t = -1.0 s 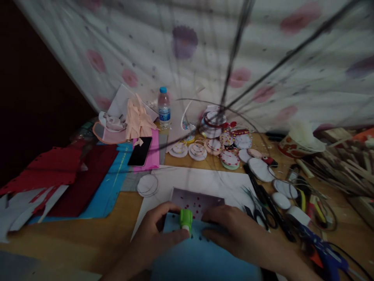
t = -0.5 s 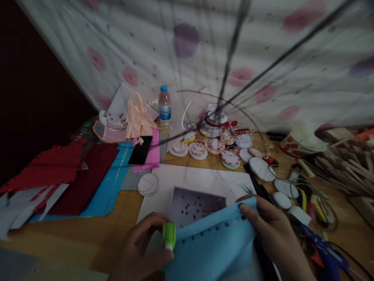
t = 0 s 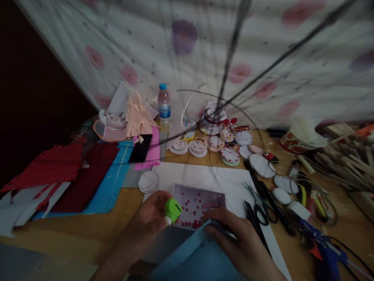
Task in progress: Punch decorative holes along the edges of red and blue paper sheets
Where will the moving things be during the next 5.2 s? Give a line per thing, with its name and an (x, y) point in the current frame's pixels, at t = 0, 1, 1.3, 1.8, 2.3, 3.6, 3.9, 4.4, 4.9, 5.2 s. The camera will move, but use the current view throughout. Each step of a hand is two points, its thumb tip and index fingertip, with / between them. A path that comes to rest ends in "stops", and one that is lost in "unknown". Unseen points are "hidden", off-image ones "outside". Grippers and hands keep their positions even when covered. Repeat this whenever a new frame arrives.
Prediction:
green craft punch: (175, 226) (186, 220) (189, 225) (189, 226) (187, 221) (187, 220) (187, 219) (189, 219) stops
light blue paper sheet with punched holes: (198, 258) (211, 252) (219, 253) (215, 252) (213, 249) (211, 249) (211, 249) (214, 254) (215, 251) (216, 251)
right hand: (209, 227)/(204, 225) (203, 213)/(200, 213) (201, 216)/(196, 212) (208, 217)/(202, 230) (207, 216)/(195, 224) (208, 217)/(196, 224) (206, 217)/(197, 224) (191, 239)/(185, 213) (203, 219)/(199, 224) (204, 219)/(200, 228)

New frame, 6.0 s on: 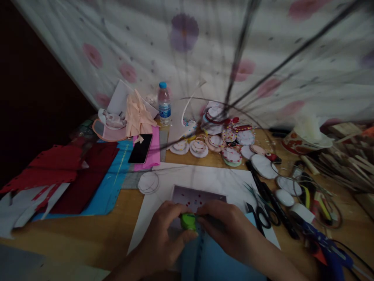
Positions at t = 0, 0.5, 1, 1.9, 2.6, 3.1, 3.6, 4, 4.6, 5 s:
green craft punch: (188, 222) (190, 216) (190, 211) (168, 213) (197, 255) (191, 239) (187, 221) (208, 268) (199, 242) (206, 220)
light blue paper sheet with punched holes: (215, 254) (218, 258) (218, 255) (222, 261) (211, 243) (202, 264) (197, 267) (216, 269) (201, 271) (188, 252)
left hand: (194, 232)/(193, 217) (192, 225)/(200, 215) (194, 219)/(199, 208) (170, 219)/(173, 204) (200, 265)/(200, 248) (194, 253)/(194, 224) (189, 230)/(188, 209) outside/(217, 262) (202, 263)/(209, 233) (185, 210)/(184, 208)
right hand: (201, 223)/(195, 220) (198, 233)/(180, 205) (195, 222)/(183, 204) (225, 230)/(219, 230) (230, 232)/(226, 216) (221, 257)/(217, 235) (211, 243)/(209, 242) (219, 238)/(216, 240) (212, 275)/(203, 233) (204, 224)/(200, 210)

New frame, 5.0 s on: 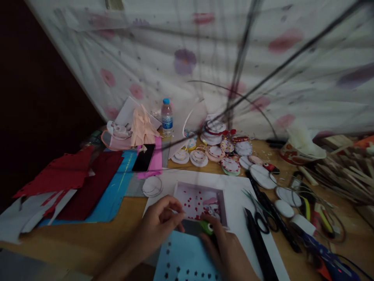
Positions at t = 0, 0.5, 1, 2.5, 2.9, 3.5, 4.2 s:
green craft punch: (206, 227) (217, 225) (216, 227) hidden (218, 228) stops
light blue paper sheet with punched holes: (188, 259) (193, 237) (189, 233) hidden (189, 234) stops
black smartphone: (144, 158) (144, 158) (143, 157) (135, 161) stops
left hand: (186, 215)/(185, 214) (149, 150)/(148, 145) (148, 151)/(146, 147) (131, 156)/(135, 152) (130, 163)/(136, 157) (127, 174)/(133, 167) (135, 166)/(137, 155)
right hand: (204, 232)/(201, 218) (215, 229)/(211, 215) (215, 229)/(210, 216) unknown

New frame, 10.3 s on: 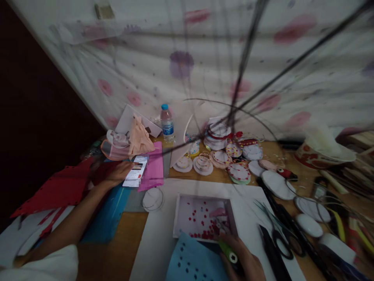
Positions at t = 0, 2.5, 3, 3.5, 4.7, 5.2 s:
left hand: (136, 168)/(137, 164) (147, 166)/(140, 157) (143, 169)/(143, 164) (136, 175)/(138, 172) (147, 166)/(135, 156) (146, 167)/(136, 157)

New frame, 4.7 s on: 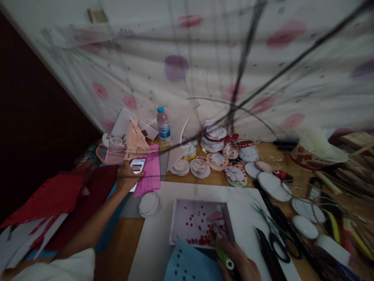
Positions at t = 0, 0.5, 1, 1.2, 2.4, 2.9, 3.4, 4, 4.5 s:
green craft punch: hidden (225, 257) (225, 271) outside outside outside outside outside outside
light blue paper sheet with punched holes: hidden (193, 268) outside outside outside outside outside outside outside
black smartphone: (134, 174) (134, 175) (126, 182) (121, 189) stops
left hand: (144, 170)/(132, 160) (143, 171)/(133, 161) (132, 181)/(129, 174) (155, 271)/(161, 251) unknown

